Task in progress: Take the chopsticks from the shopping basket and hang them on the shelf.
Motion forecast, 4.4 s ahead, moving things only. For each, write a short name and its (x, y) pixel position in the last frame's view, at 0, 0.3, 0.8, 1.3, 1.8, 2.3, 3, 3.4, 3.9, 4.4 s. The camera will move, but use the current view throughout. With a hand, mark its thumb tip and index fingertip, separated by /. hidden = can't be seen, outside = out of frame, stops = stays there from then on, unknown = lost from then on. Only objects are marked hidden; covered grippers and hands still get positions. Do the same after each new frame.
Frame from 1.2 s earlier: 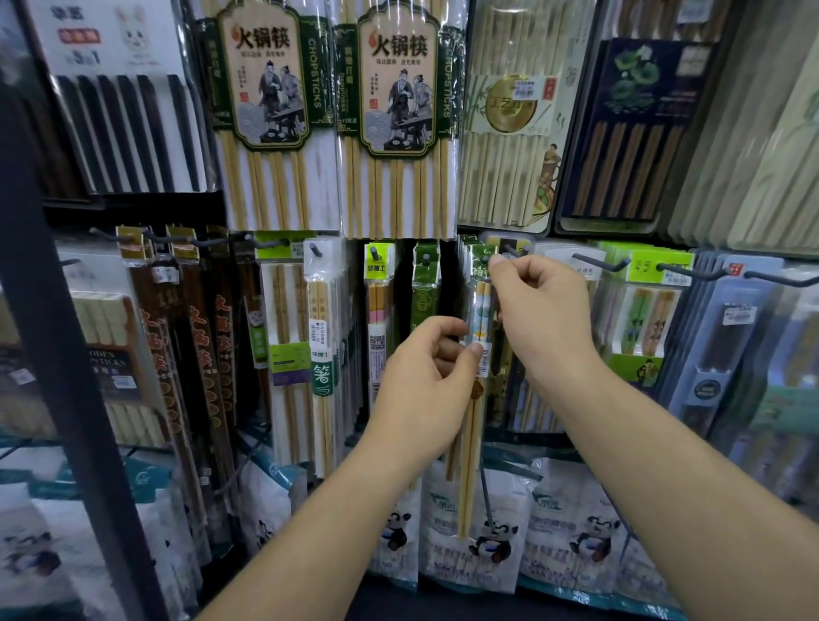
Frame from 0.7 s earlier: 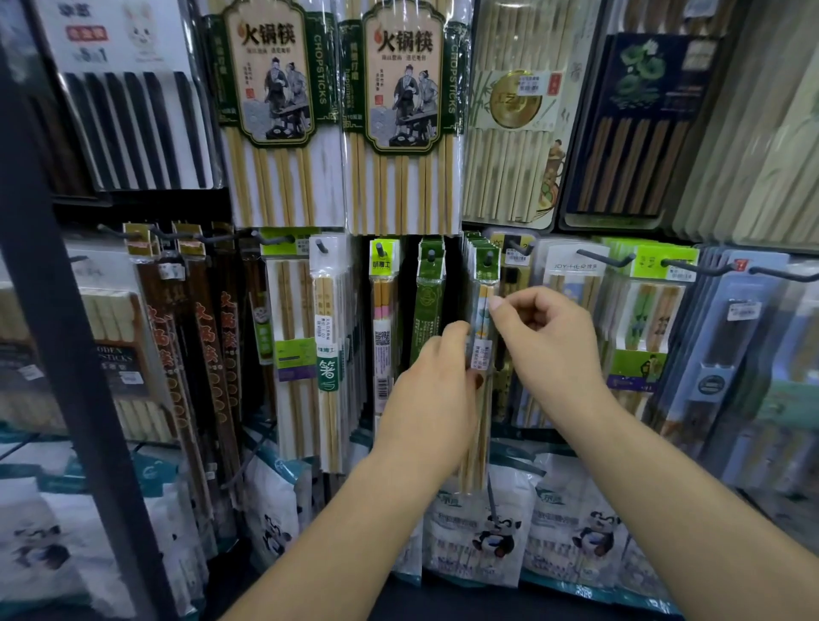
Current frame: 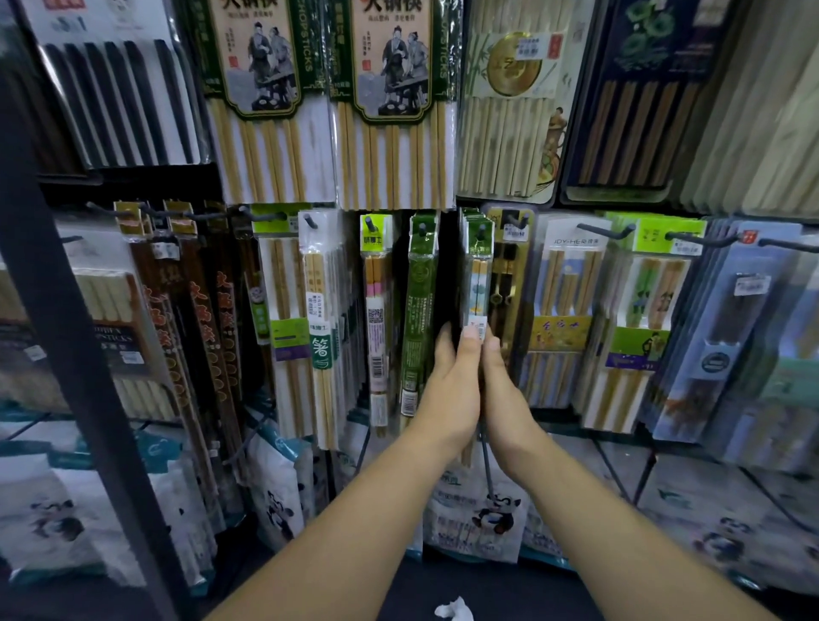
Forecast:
left hand: (469, 321)/(448, 314) (472, 268)/(449, 259) (464, 389)/(455, 362) (421, 321)/(403, 293) (417, 297)/(414, 289) (414, 355)/(411, 344) (367, 297)/(352, 274) (373, 290)/(400, 293) (341, 342)/(347, 309) (307, 290)/(317, 289)
right hand: (484, 335)/(469, 319) (504, 263)/(492, 248) (517, 344)/(500, 323) (422, 348)/(429, 301) (431, 311)/(423, 301) (421, 374)/(428, 351) (376, 322)/(395, 280) (383, 298)/(358, 294) (363, 340)/(389, 293) (312, 307)/(340, 277)

